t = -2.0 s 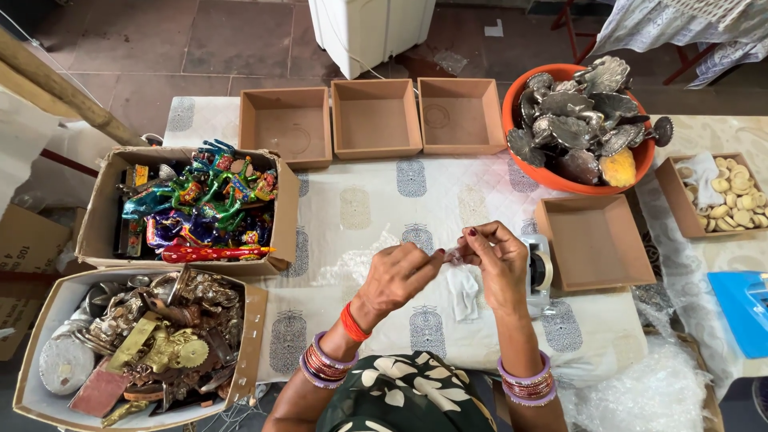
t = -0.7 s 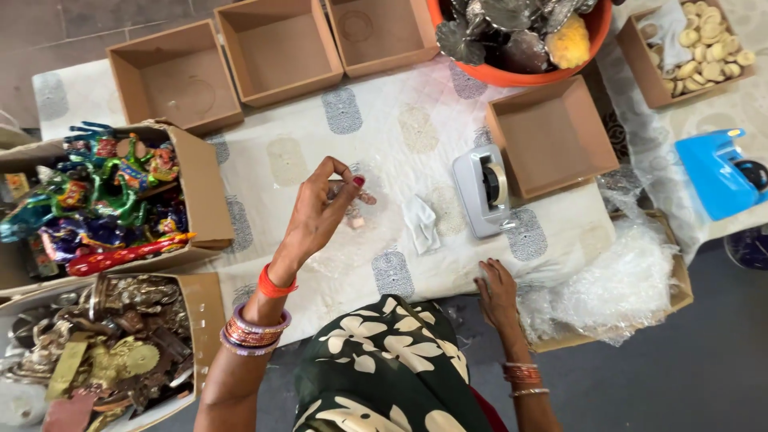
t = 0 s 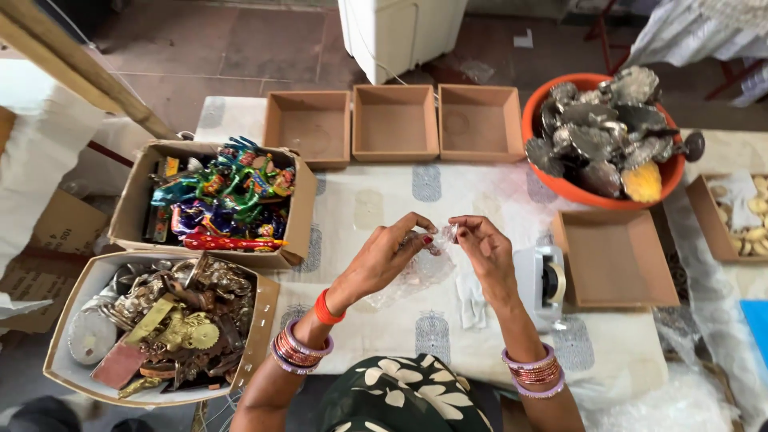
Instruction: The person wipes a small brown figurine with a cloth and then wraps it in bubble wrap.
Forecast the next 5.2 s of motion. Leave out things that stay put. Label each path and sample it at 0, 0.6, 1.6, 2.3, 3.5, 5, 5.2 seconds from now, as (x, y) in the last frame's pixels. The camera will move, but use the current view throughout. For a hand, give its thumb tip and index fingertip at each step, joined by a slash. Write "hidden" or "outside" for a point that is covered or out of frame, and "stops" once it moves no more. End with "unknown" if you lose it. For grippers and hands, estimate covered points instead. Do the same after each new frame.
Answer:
clear bubble wrap sheet: (430, 254) (402, 250) (397, 243) (396, 251) (402, 250) (404, 283) (389, 268)
left hand: (424, 239)/(430, 228) (389, 205)/(386, 203) (401, 231)/(391, 216) (401, 224)/(410, 224) (404, 225)/(406, 224) (421, 293)/(424, 281) (405, 275)/(404, 264)
right hand: (456, 240)/(454, 221) (431, 225)/(425, 226) (425, 238)/(430, 225) (427, 237)/(407, 225) (467, 214)/(468, 201) (532, 208)/(523, 202) (537, 276)/(532, 270)

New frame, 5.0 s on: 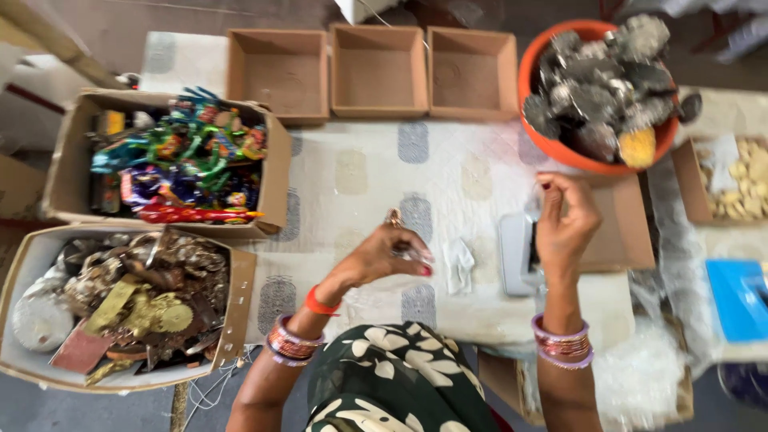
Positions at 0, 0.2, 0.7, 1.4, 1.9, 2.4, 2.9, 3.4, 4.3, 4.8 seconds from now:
clear bubble wrap sheet: (406, 262) (389, 244) (411, 247) (396, 244) (411, 251) (403, 203) (410, 176) (399, 214) (395, 195) (374, 185)
left hand: (424, 273)/(427, 259) (406, 251)/(405, 239) (436, 240)/(431, 232) (417, 235)/(414, 227) (433, 231)/(433, 228) (352, 170)/(348, 129) (373, 191)/(380, 186) (414, 192)/(401, 186) (371, 159)/(366, 146) (360, 95)/(336, 92)
right hand: (550, 183)/(540, 177) (541, 250)/(536, 243) (517, 322)/(520, 319) (524, 329)/(559, 320) (424, 283)/(431, 235) (457, 189)/(453, 177) (466, 155)/(464, 153) (430, 222)/(417, 185) (455, 210)/(451, 200) (447, 213)/(443, 198)

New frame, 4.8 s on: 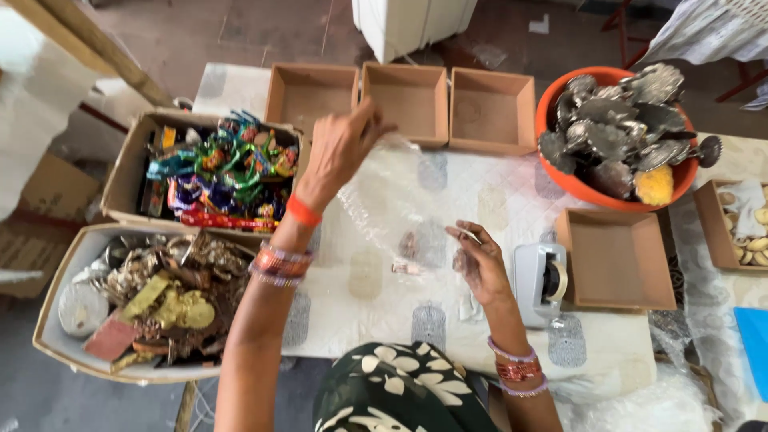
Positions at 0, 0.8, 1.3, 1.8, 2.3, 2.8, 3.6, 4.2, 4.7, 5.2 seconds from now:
small brown figurine: (408, 252) (408, 252) (408, 252) (410, 241) (404, 245) (405, 248) (407, 249) (444, 208) (457, 211) (460, 208)
clear bubble wrap sheet: (398, 206) (411, 243) (418, 236) (415, 235) (411, 240) (409, 243) (410, 243) (445, 202) (458, 199) (464, 194)
left hand: (394, 123)/(373, 120) (385, 241)/(377, 241) (405, 256)/(385, 227) (403, 254)/(379, 236) (399, 265)/(374, 249) (396, 270)/(373, 255) (397, 269)/(381, 255) (418, 242)/(409, 214) (418, 241)/(408, 209) (423, 238)/(413, 219)
right hand: (465, 239)/(461, 225) (442, 265)/(439, 261) (426, 267)/(432, 264) (419, 268)/(423, 264) (420, 271)/(425, 265) (418, 274)/(417, 272) (428, 272)/(426, 266) (470, 253)/(462, 239) (462, 252)/(464, 242) (465, 244)/(461, 232)

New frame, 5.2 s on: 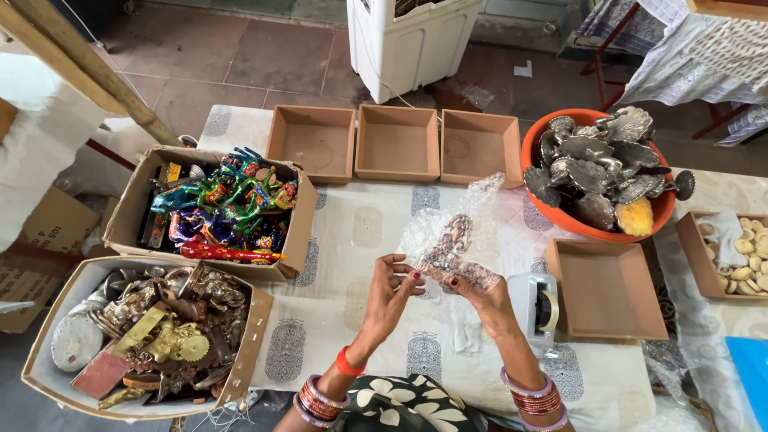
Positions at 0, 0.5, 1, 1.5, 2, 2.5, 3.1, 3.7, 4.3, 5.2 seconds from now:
small brown figurine: (448, 248) (440, 252) (429, 245) (418, 235) (427, 250) (438, 255) (459, 256) (447, 254) (450, 253) (413, 250)
clear bubble wrap sheet: (454, 234) (445, 237) (429, 232) (413, 218) (421, 228) (435, 228) (467, 227) (448, 233) (463, 230) (408, 252)
left hand: (415, 277)/(405, 258) (425, 284)/(412, 259) (416, 275)/(402, 254) (410, 271)/(390, 248) (416, 285)/(393, 259) (429, 287)/(407, 259) (439, 284)/(434, 275) (432, 277)/(419, 256) (426, 273)/(402, 255) (415, 273)/(407, 256)
right hand: (456, 283)/(453, 271) (448, 289)/(442, 279) (449, 298)/(447, 274) (440, 299)/(441, 290) (446, 283)/(435, 273) (444, 287)/(442, 276) (453, 286)/(450, 284) (447, 286)/(444, 282) (447, 282)/(455, 269) (434, 294)/(451, 266)

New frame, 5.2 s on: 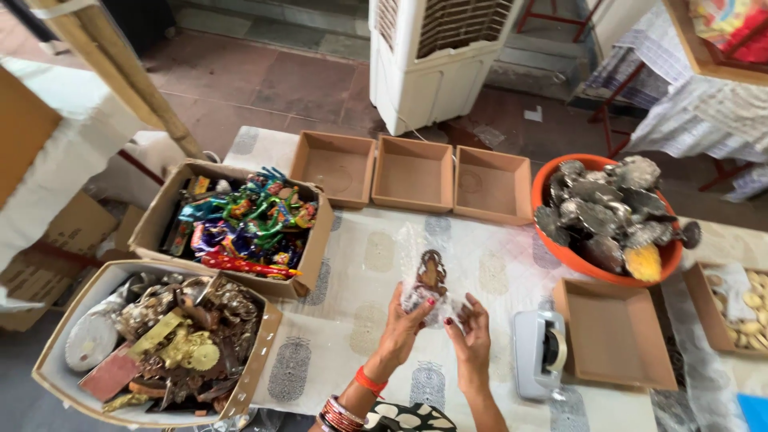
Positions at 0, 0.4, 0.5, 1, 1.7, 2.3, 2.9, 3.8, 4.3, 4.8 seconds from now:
small brown figurine: (430, 277) (445, 290) (447, 289) (445, 284) (420, 262) (455, 302) (446, 289) (457, 276) (458, 272) (463, 273)
clear bubble wrap sheet: (425, 278) (438, 280) (438, 286) (439, 273) (405, 252) (462, 285) (455, 268) (480, 257) (485, 255) (486, 252)
left hand: (431, 301)/(423, 282) (447, 318)/(437, 294) (450, 322)/(441, 296) (445, 317)/(439, 289) (419, 295)/(416, 267) (439, 327)/(445, 289) (435, 319)/(433, 276) (436, 309)/(464, 269) (444, 304)/(448, 275) (450, 309)/(464, 295)
right hand: (447, 323)/(466, 297) (449, 321)/(454, 310) (454, 318)/(459, 310) (453, 313)/(458, 308) (499, 229)/(485, 216) (495, 277)/(459, 266) (493, 269)/(469, 251) (475, 310)/(481, 286) (480, 307)/(484, 278) (490, 303)/(493, 278)

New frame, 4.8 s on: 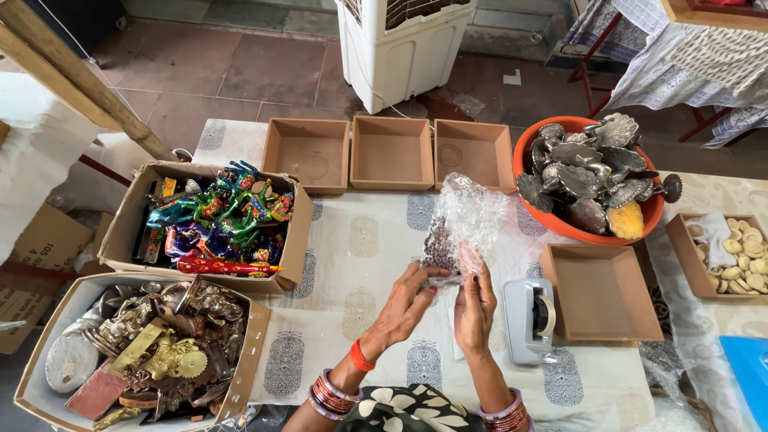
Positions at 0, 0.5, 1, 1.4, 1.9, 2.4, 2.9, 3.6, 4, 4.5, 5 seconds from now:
clear bubble wrap sheet: (462, 226) (457, 224) (456, 218) (440, 224) (444, 231) (458, 241) (450, 246) (434, 244) (452, 250) (453, 250) (448, 239)
left hand: (429, 289)/(442, 273) (432, 281)/(443, 265) (425, 278)/(437, 245) (427, 277)/(434, 248) (428, 274)/(431, 251) (425, 281)/(433, 259) (421, 279)/(432, 254) (431, 281)/(428, 259) (437, 282)/(431, 263) (430, 278)/(432, 257) (441, 275)/(442, 247)
right hand: (471, 277)/(472, 251) (458, 284)/(468, 257) (454, 274)/(470, 257) (443, 288)/(433, 267) (468, 283)/(487, 256) (463, 249)/(455, 216) (445, 266)/(440, 257) (439, 279)/(430, 268) (469, 262)/(515, 220) (462, 261)/(468, 243) (454, 274)/(448, 256)

